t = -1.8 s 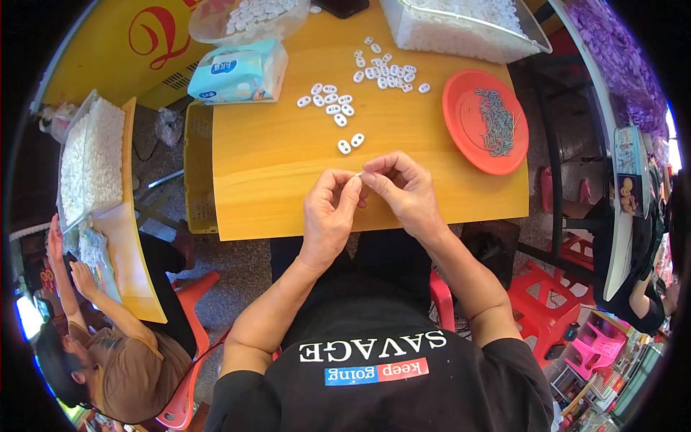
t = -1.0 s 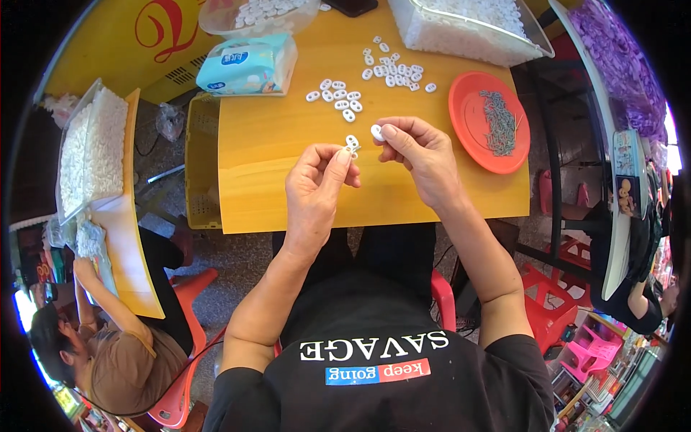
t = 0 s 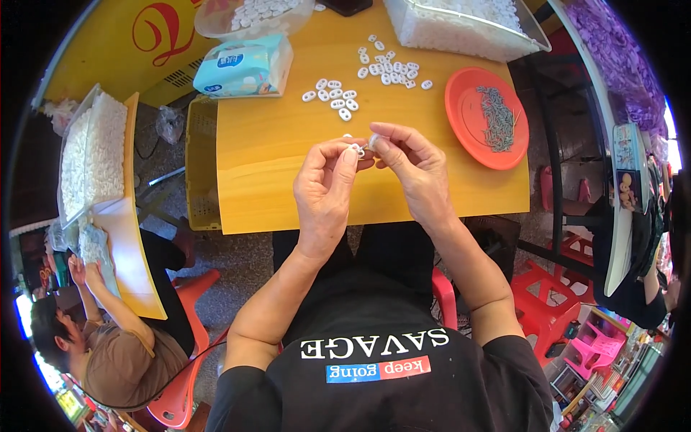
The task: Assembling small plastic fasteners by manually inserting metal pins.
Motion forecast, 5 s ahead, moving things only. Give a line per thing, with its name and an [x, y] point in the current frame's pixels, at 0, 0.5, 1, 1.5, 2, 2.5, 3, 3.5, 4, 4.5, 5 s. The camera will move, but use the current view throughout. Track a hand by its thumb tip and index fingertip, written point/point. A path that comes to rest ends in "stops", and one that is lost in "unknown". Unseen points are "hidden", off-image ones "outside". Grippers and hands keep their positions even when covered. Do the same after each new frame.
white oval fastener base with metal pin: [356, 150] [360, 152] [359, 150] [359, 151] [364, 169] [305, 167] hidden hidden hidden hidden hidden
white oval two-hole cap: [374, 141] [375, 143] [368, 145] [364, 146] [363, 165] [304, 164] hidden hidden hidden hidden hidden
white oval fastener base: hidden hidden hidden hidden hidden hidden hidden [384, 120] [361, 146] [372, 164] [393, 166]
left hand: [349, 153]/[356, 146] [355, 154]/[360, 153] [356, 152]/[360, 153] [353, 154]/[360, 153] [368, 176]/[385, 158] [303, 166]/[314, 151] [199, 162]/[183, 148] [336, 160]/[337, 146] [358, 156]/[357, 148] [363, 154]/[374, 159] [387, 168]/[389, 167]
right hand: [380, 143]/[371, 130] [386, 142]/[378, 135] [378, 144]/[374, 138] [373, 146]/[369, 141] [374, 164]/[371, 116] [346, 165]/[344, 126] [419, 87]/[419, 83] [388, 121]/[388, 122] [373, 146]/[365, 144] [385, 166]/[382, 152] [405, 168]/[412, 164]

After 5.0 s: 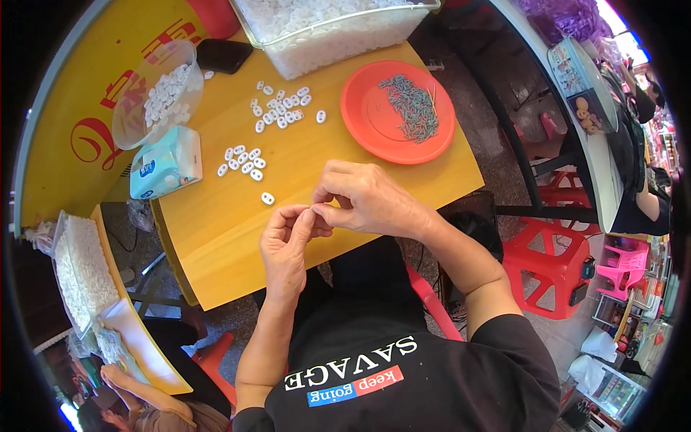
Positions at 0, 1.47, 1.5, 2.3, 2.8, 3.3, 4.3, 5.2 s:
white oval fastener base: [311, 208] [293, 210] [293, 212] [288, 214] [287, 213] [283, 214] [287, 209] [286, 224]
thin metal pin: hidden [300, 186] [298, 188] [293, 210] [292, 214] [289, 214] [291, 207] [287, 222]
left hand: [307, 212]/[311, 209] [285, 212]/[285, 209] [284, 213]/[284, 210] [283, 215]/[283, 211] [281, 215]/[280, 211] [279, 217]/[279, 212] [286, 213]/[285, 209] [285, 227]/[282, 227]
right hand: [322, 207]/[328, 200] [307, 187]/[298, 176] [305, 190]/[295, 178] [299, 203]/[288, 186] [299, 206]/[290, 191] [294, 207]/[284, 192] [298, 208]/[291, 186] [292, 223]/[285, 198]

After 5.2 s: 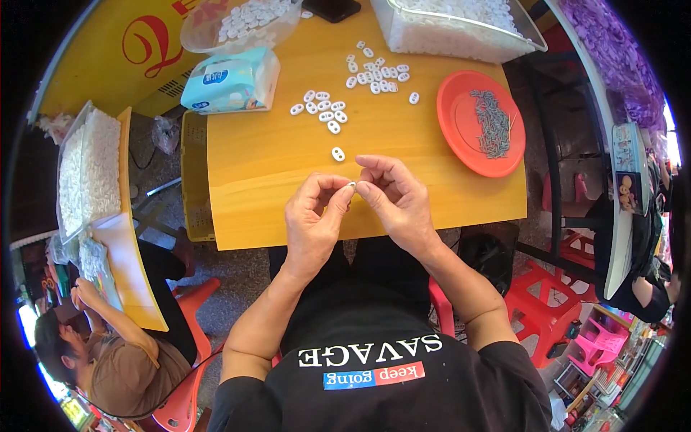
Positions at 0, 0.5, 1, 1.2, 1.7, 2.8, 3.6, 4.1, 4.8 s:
white oval two-hole cap: [338, 154] [338, 154] [338, 154] [338, 154] hidden [346, 166] [340, 171] [338, 171] [330, 202]
white oval fastener base: [352, 186] [324, 180] [330, 182] [333, 184] [303, 189] [328, 176] [329, 176] [335, 177] [330, 207]
thin metal pin: [354, 185] [330, 180] [334, 179] [336, 184] [308, 188] [335, 176] hidden hidden hidden
left hand: [350, 188]/[346, 188] [322, 182]/[321, 178] [326, 183]/[325, 177] [328, 190]/[327, 183] [300, 191]/[299, 186] [325, 180]/[321, 171] [328, 178]/[323, 174] [331, 182]/[329, 174] [317, 213]/[352, 186]
right hand: [360, 187]/[360, 160] [352, 163]/[345, 155] [343, 180]/[337, 164] [341, 185]/[336, 160] [352, 153]/[336, 150] [356, 163]/[348, 154] [349, 169]/[343, 158] [349, 172]/[342, 163] [337, 200]/[338, 145]

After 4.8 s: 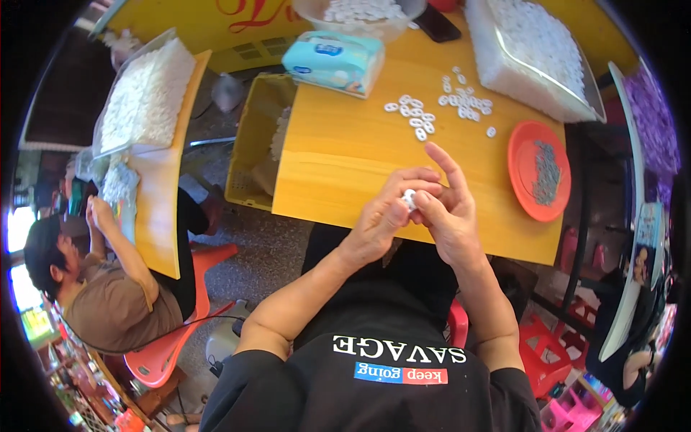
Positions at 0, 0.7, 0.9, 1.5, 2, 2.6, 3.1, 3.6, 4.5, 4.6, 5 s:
white oval two-hole cap: [409, 198] [377, 186] [289, 133] hidden hidden hidden hidden hidden hidden hidden hidden
white oval fastener base: [409, 202] [377, 188] [288, 135] hidden hidden hidden hidden hidden hidden hidden hidden
white oval two-hole cap: hidden hidden hidden [445, 124] [426, 140] stops
white oval two-hole cap: hidden hidden hidden hidden hidden [471, 114] [448, 122] [438, 132] stops
white oval fastener base: hidden hidden hidden hidden hidden hidden hidden hidden [450, 146] [447, 148] [435, 165]
left hand: [404, 202]/[433, 189] [375, 185]/[390, 174] [299, 134]/[301, 121] [314, 150]/[303, 126] [395, 171]/[396, 151] [397, 173]/[398, 156] [398, 174]/[399, 157] [396, 171]/[398, 157] [421, 168]/[424, 155] [424, 165]/[427, 154] [432, 166]/[433, 163]
right hand: [419, 197]/[425, 151] [398, 190]/[397, 152] [444, 148]/[440, 135] [452, 136]/[449, 126] [468, 125]/[452, 104] [479, 117]/[479, 112] [455, 129]/[452, 122] [484, 116]/[483, 108] [462, 145]/[454, 143] [459, 148]/[451, 147] [444, 172]/[445, 164]

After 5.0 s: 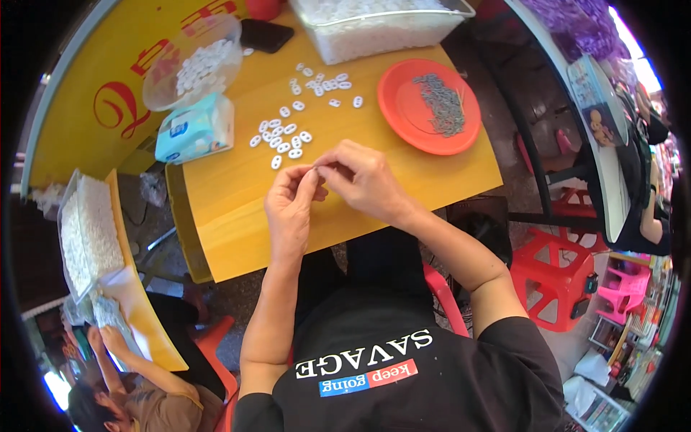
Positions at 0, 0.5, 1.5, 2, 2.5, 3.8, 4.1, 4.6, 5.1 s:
white oval fastener base: [315, 168] [323, 186] [319, 184] [321, 189] [317, 188] [314, 188] [309, 186] [314, 186] [316, 187]
thin metal pin: hidden hidden [440, 84] [335, 169] [320, 180] [322, 180] [323, 184] [326, 188] [328, 192]
left hand: [314, 171]/[315, 167] [317, 188]/[317, 184] [313, 187]/[314, 182] [311, 187]/[313, 184] [310, 189]/[307, 182] [310, 192]/[300, 180] stops
right hand: [325, 170]/[324, 162] [437, 109]/[438, 104] [443, 89]/[439, 86] [343, 167]/[332, 164] [330, 174]/[323, 162] [334, 171]/[323, 162] [334, 168]/[324, 163] [330, 165]/[325, 175] [330, 164]/[323, 178]

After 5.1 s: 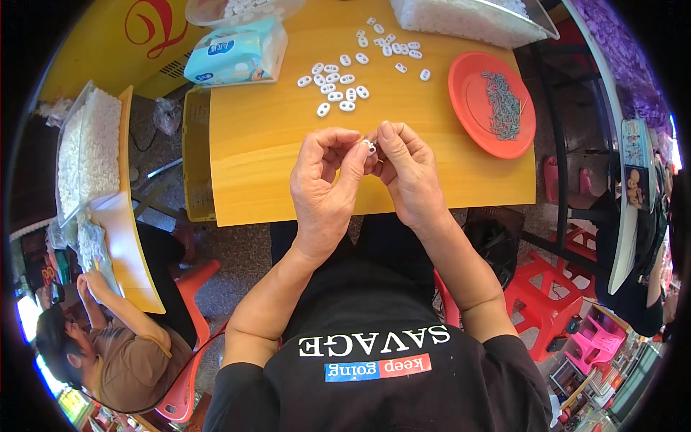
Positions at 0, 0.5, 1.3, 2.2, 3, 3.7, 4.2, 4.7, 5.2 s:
white oval fastener base: [369, 147] [370, 147] [359, 141] [358, 142] [364, 144] [364, 151] [368, 154] [356, 151] [331, 145]
thin metal pin: [378, 157] [371, 155] [360, 153] [361, 143] [365, 147] [368, 150] [363, 149] [358, 149] [338, 144]
left hand: [363, 149]/[354, 135] [365, 150]/[356, 137] [355, 143]/[351, 136] [352, 144]/[352, 140] [361, 148]/[357, 143] [362, 152]/[360, 150] [364, 159]/[361, 154] [351, 154]/[350, 151] [328, 144]/[328, 140]
right hand: [390, 127]/[376, 140] [382, 130]/[376, 140] [373, 127]/[365, 139] [374, 139]/[373, 131] [374, 144]/[371, 124] [377, 153]/[377, 141] [377, 153]/[376, 128] [367, 149]/[364, 137] [367, 93]/[366, 85]

